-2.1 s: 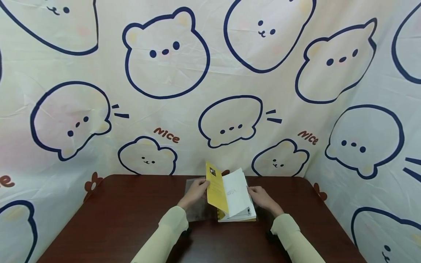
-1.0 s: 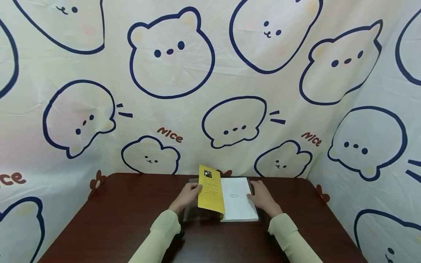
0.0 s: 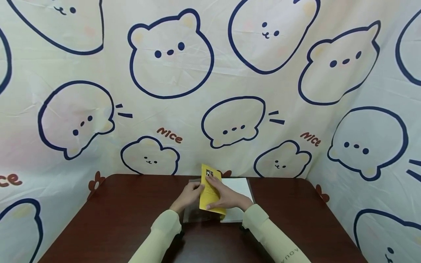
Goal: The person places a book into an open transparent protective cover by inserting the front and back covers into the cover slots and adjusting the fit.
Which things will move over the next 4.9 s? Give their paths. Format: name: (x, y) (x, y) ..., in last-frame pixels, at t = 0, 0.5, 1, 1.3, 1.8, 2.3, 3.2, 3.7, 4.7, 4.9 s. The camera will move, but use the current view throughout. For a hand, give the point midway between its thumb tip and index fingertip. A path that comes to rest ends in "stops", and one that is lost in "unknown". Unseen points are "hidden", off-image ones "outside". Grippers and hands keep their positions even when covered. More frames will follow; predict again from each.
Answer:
transparent plastic book cover: (197, 212) (197, 212) (197, 212) (197, 208) (197, 204) stops
left hand: (202, 187) (200, 188) (197, 195) (201, 200) (200, 206) (199, 206) unknown

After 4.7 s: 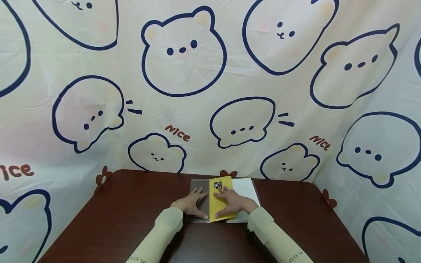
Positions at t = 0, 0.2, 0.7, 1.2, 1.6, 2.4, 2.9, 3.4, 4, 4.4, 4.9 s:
yellow paperback book: (233, 199) (232, 199) (232, 199) (231, 199) (230, 199) (226, 198) (225, 198) (224, 198) (222, 198) stops
transparent plastic book cover: (203, 202) (203, 202) (203, 202) (203, 202) (202, 202) (199, 202) (198, 202) (197, 202) (194, 201) (193, 199) (192, 198)

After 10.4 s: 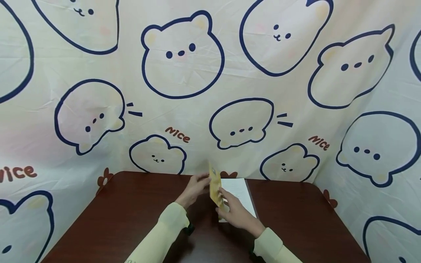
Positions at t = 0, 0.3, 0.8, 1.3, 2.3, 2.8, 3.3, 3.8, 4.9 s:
transparent plastic book cover: (213, 192) (221, 196) (228, 196) (232, 196) (232, 197) (233, 196) (235, 197) (237, 197) (234, 200)
left hand: (207, 176) (217, 178) (223, 194) (227, 200) (230, 200) (230, 199) (223, 192) (218, 195) (214, 196)
right hand: (214, 197) (222, 192) (236, 188) (236, 197) (231, 188) (234, 188) (235, 188) (237, 189) (236, 193)

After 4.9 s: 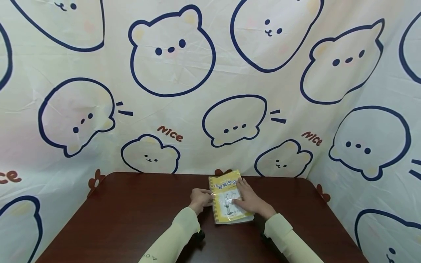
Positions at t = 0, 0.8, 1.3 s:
yellow paperback book: (229, 199) (226, 201) (220, 200)
transparent plastic book cover: (229, 198) (226, 201) (220, 200)
left hand: (208, 194) (215, 198) (215, 202)
right hand: (230, 191) (227, 198) (221, 199)

